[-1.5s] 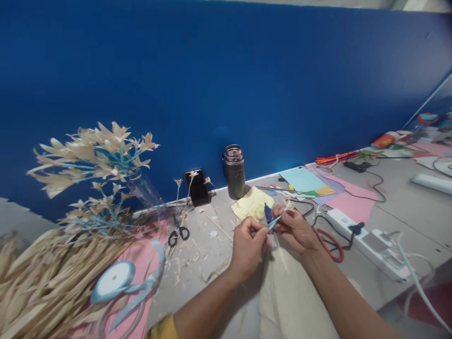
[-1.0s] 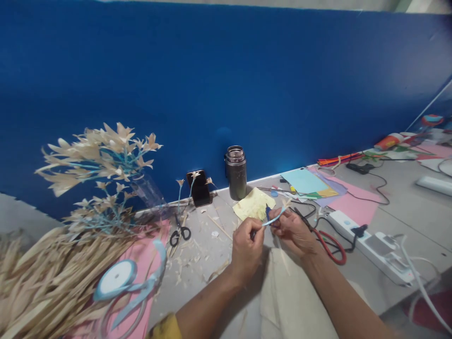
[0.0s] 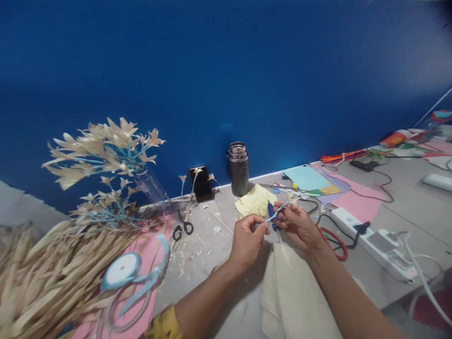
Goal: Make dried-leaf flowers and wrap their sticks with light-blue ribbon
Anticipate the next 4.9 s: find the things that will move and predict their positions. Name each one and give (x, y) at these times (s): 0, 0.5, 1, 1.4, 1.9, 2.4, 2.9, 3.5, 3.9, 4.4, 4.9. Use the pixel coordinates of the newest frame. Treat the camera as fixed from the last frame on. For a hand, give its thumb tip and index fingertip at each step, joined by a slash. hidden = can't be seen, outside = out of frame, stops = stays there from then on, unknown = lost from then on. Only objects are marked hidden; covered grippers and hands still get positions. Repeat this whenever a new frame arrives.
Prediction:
left hand: (269, 223)/(267, 227) (269, 226)/(269, 231) (265, 226)/(267, 231) (267, 226)/(269, 232) (273, 228)/(272, 234) (267, 228)/(268, 233) (269, 229)/(269, 231) (263, 227)/(267, 230) stops
right hand: (283, 210)/(279, 204) (280, 209)/(280, 212) (280, 207)/(278, 211) (282, 208)/(277, 208) (278, 210)/(276, 211) (276, 210)/(277, 211) (279, 209)/(281, 209) (274, 212)/(272, 218) (275, 210)/(272, 218) (273, 213)/(271, 217) (267, 218)/(270, 225)

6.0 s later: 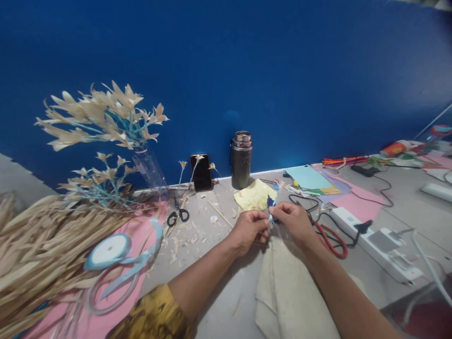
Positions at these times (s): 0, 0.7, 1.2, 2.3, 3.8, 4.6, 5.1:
dried-leaf flower on a blue-ribbon stick: (275, 201) (245, 187) (242, 185) (244, 183) (260, 193) (284, 206) (289, 208)
blue hot glue gun: (271, 203) (278, 212) (281, 202) (258, 216) (274, 221) stops
left hand: (273, 224)/(268, 221) (243, 203)/(241, 202) (242, 199)/(239, 200) (244, 196)/(241, 201) (261, 208)/(254, 210) (273, 226)/(266, 221) (275, 228)/(269, 223)
right hand: (269, 207)/(274, 218) (290, 219)/(280, 209) (285, 211)/(279, 201) (268, 225)/(257, 219) (278, 212)/(271, 203) (278, 208)/(274, 210) (287, 212)/(284, 216)

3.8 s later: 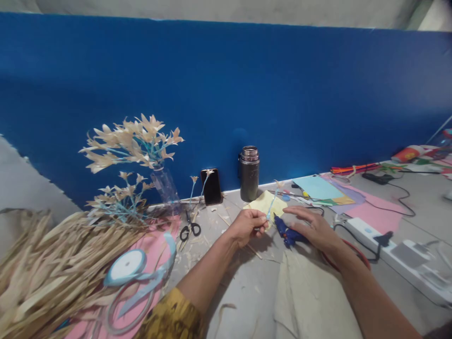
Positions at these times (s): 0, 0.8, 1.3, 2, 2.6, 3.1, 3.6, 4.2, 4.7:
dried-leaf flower on a blue-ribbon stick: (271, 204) (297, 217) (302, 219) (294, 211) (297, 214) (297, 214) (295, 211) (299, 215) (298, 215)
left hand: (273, 219)/(266, 222) (287, 238)/(279, 233) (289, 239)/(283, 234) (287, 229)/(277, 227) (300, 242)/(283, 234) (299, 232)/(281, 235) (277, 216)/(276, 230) (283, 222)/(275, 231) (282, 219)/(277, 232)
right hand: (291, 224)/(283, 214) (290, 219)/(286, 221) (300, 223)/(297, 227) (286, 216)/(285, 222) (290, 221)/(289, 223) (290, 220)/(288, 224) (295, 213)/(286, 210) (304, 210)/(304, 213) (310, 208)/(306, 210)

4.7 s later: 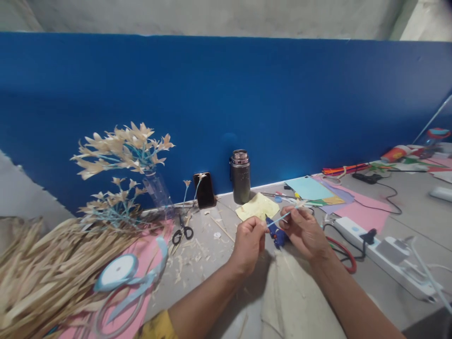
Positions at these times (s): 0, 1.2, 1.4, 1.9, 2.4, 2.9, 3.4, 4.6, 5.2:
dried-leaf flower on a blue-ribbon stick: (283, 217) (269, 213) (232, 232) (166, 216) (182, 221) (203, 247) (205, 245) (207, 230) (211, 223)
left hand: (268, 221)/(264, 233) (259, 228)/(249, 236) (231, 240)/(221, 250) (153, 239)/(146, 254) (169, 238)/(170, 250) (189, 233)/(187, 245) (189, 242)/(188, 253) (196, 246)/(199, 263) (195, 247)/(205, 257)
right hand: (293, 209)/(291, 211) (274, 221)/(270, 220) (275, 220)/(277, 232) (251, 234)/(257, 238) (223, 238)/(223, 241) (221, 238)/(224, 241) (212, 233)/(213, 243) (197, 247)/(206, 253) (201, 240)/(210, 250)

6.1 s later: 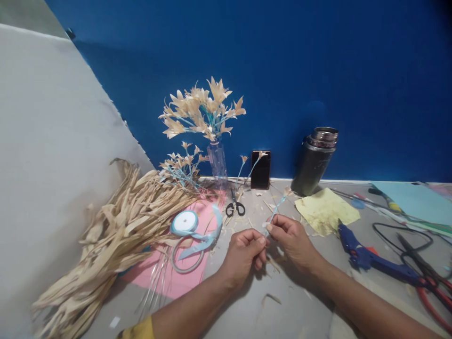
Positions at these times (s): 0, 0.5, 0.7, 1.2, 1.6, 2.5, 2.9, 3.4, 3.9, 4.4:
dried-leaf flower on a blue-ribbon stick: (275, 209) (273, 209) (271, 206) (269, 209) (262, 221) (236, 217) (227, 211) (248, 228) (236, 219) (244, 225)
left hand: (268, 237)/(268, 247) (266, 240)/(266, 254) (265, 242)/(265, 255) (267, 243)/(266, 256) (253, 223)/(255, 231) (240, 213)/(236, 222) (234, 208)/(233, 213) (247, 216)/(248, 223) (237, 212)/(239, 215) (243, 213)/(245, 221)
right hand: (267, 225)/(274, 236) (265, 228)/(272, 238) (263, 230)/(270, 239) (262, 233)/(270, 243) (263, 247)/(270, 255) (269, 268)/(272, 272) (278, 234)/(276, 238) (257, 255)/(252, 242) (273, 235)/(281, 249) (261, 250)/(259, 250)

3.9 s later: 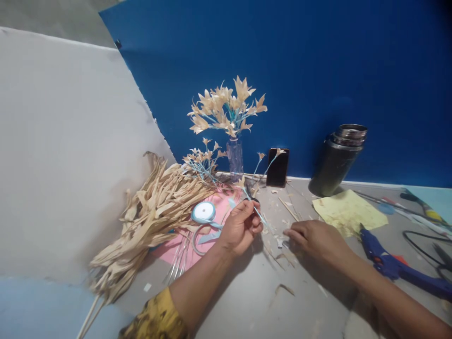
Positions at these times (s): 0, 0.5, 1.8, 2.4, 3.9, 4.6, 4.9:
dried-leaf flower on a blue-ribbon stick: (254, 209) (262, 215) (291, 207) (258, 165) (270, 164) stops
left hand: (255, 203)/(256, 207) (261, 204)/(261, 213) (291, 243)/(286, 249) (262, 180)/(262, 184) (300, 211)/(296, 217) (296, 213)/(291, 218) (303, 211)/(289, 214)
right hand: (288, 230)/(296, 244) (277, 240)/(274, 241) (286, 222)/(289, 228) (289, 226)/(287, 229) (301, 214)/(307, 215) (300, 220)/(297, 219) (300, 219)/(292, 219)

